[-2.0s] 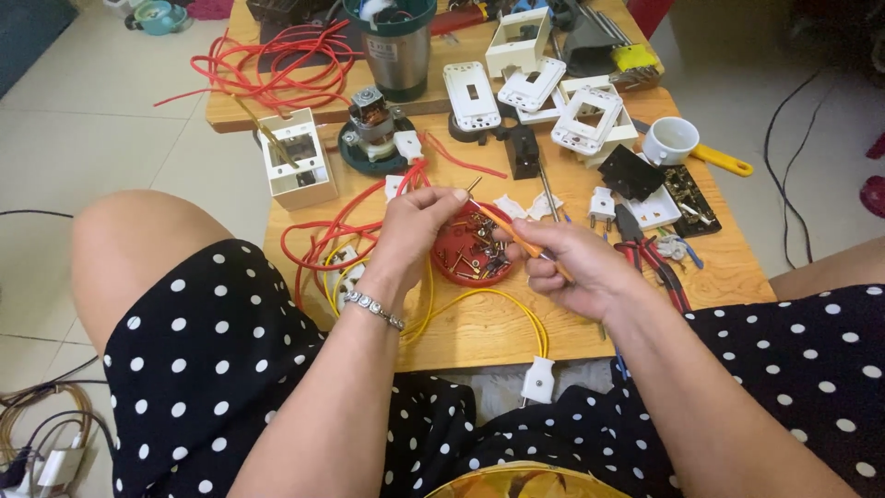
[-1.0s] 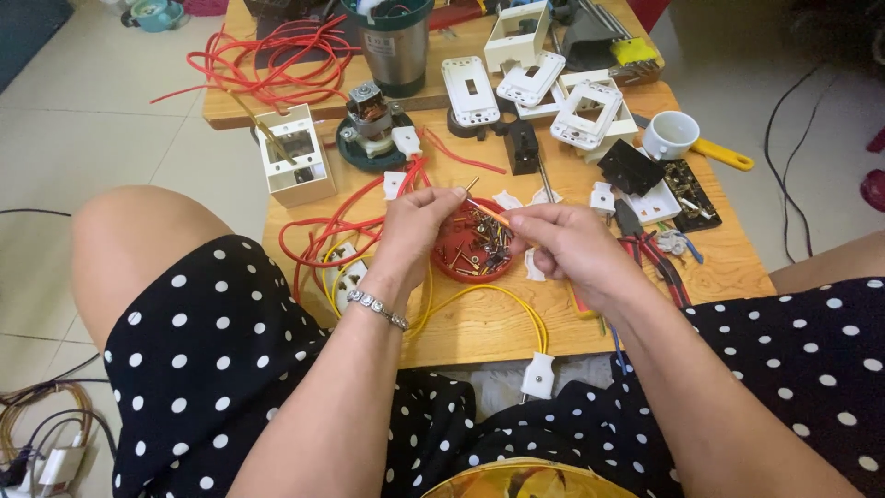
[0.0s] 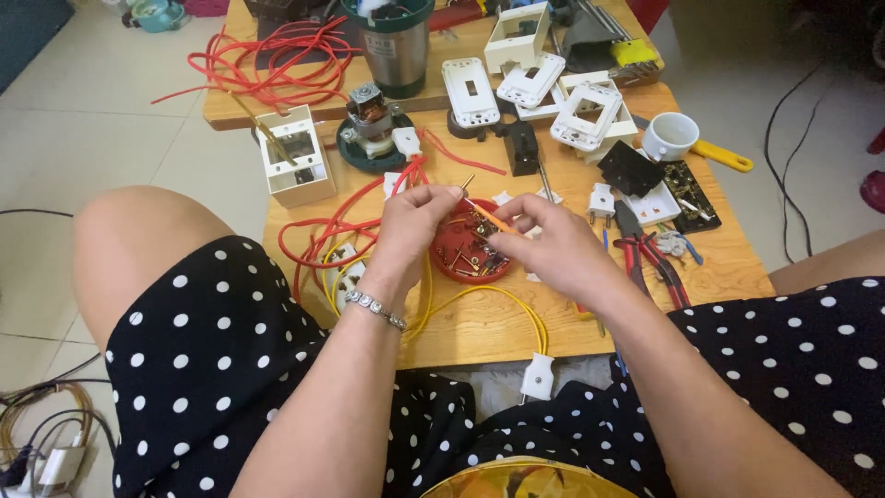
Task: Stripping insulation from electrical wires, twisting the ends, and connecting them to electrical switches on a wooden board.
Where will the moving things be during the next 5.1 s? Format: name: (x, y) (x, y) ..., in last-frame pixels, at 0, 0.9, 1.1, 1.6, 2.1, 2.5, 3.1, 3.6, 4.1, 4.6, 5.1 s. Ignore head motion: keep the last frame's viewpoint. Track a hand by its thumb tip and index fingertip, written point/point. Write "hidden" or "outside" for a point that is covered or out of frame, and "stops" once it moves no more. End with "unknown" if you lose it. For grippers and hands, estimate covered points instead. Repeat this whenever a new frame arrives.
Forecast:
orange-handled screwdriver: (507, 230) (506, 222) (509, 225) (507, 224) (516, 242) (540, 189) (538, 169) (555, 173) (556, 175) (557, 183) (536, 182)
small brass plug pin: (467, 183) (471, 182) (477, 188) (478, 189) (479, 198) (474, 170) (499, 192) (517, 187) (518, 184) hidden hidden
red two-core wire with split ends: (405, 178) (405, 178) (405, 178) (405, 178) (405, 178) (405, 178) (405, 178) (405, 178) (415, 176) (416, 160) (414, 158)
left hand: (463, 191)/(464, 196) (469, 190)/(470, 196) (470, 197)/(471, 201) (471, 196)/(471, 201) (473, 204)/(473, 207) (461, 184)/(469, 185) (484, 211)/(487, 200) (388, 156)/(390, 141) (436, 212)/(441, 211) (443, 159)/(451, 156) (441, 162)/(447, 157)
right hand: (495, 238)/(498, 221) (512, 226)/(499, 224) (516, 226)/(503, 227) (516, 227)/(502, 231) (508, 229)/(497, 239) (516, 192)/(516, 198) (513, 179)/(515, 181) (529, 179)/(528, 182) (531, 177)/(533, 181) (536, 174)/(533, 176) (505, 191)/(506, 177)

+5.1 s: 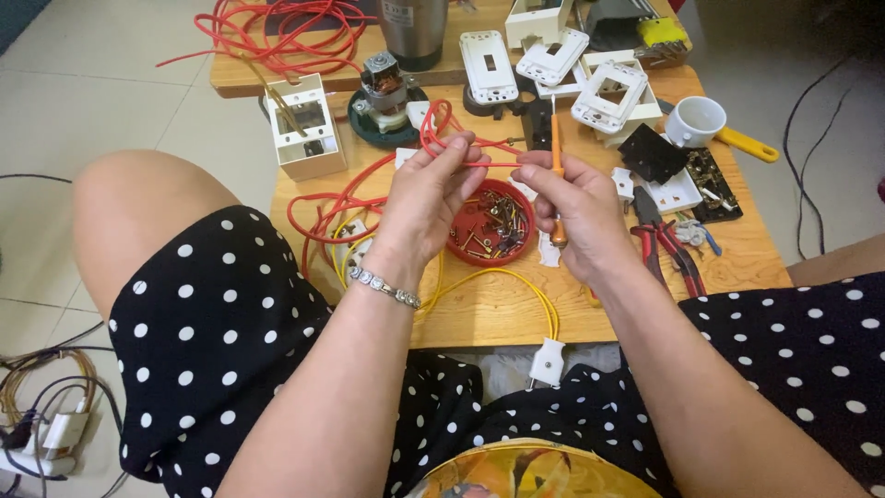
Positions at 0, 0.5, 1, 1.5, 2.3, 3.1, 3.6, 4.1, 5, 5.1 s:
orange-handled screwdriver: (557, 163) (555, 159) (557, 165) (541, 175) (548, 168) (511, 204) (489, 224) (568, 187) (533, 208) (531, 208)
red two-core wire with split ends: (431, 133) (430, 128) (434, 146) (428, 144) (430, 143) (433, 155) (424, 148) (404, 131) stops
left hand: (458, 139)/(464, 135) (459, 135)/(465, 130) (475, 155)/(435, 164) (498, 182)/(511, 171) (500, 188)/(512, 178) (432, 121)/(442, 110) (414, 111)/(420, 102) (451, 167)/(456, 156) (449, 175)/(453, 168) (450, 176)/(454, 169)
right hand: (524, 171)/(525, 157) (523, 176)/(529, 175) (529, 182)/(531, 179) (516, 195)/(518, 188) (520, 184)/(522, 181) (487, 214)/(487, 211) (479, 241)/(480, 236) (558, 209)/(556, 203) (528, 224)/(524, 215) (526, 223)/(526, 214)

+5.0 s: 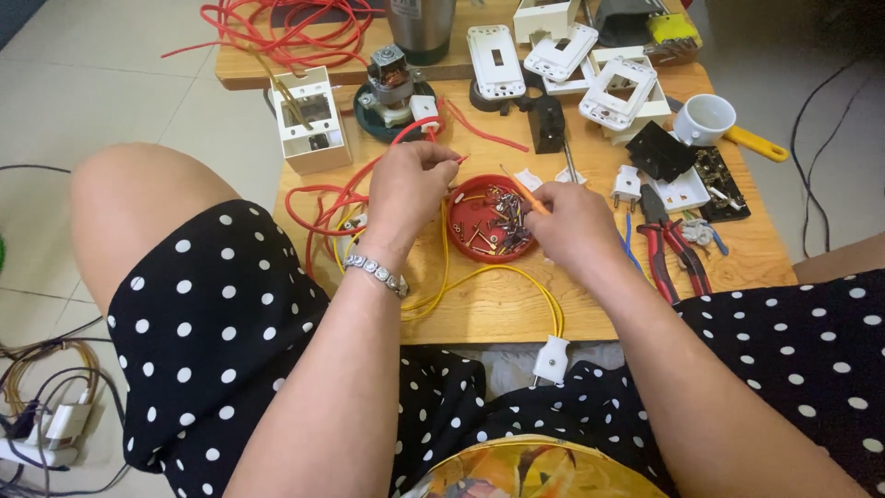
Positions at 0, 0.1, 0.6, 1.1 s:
orange-handled screwdriver: (536, 206) (535, 206) (497, 218) (494, 221)
right hand: (531, 222)/(528, 213) (530, 221)/(529, 212) (499, 241)/(500, 231) (484, 239)/(493, 241)

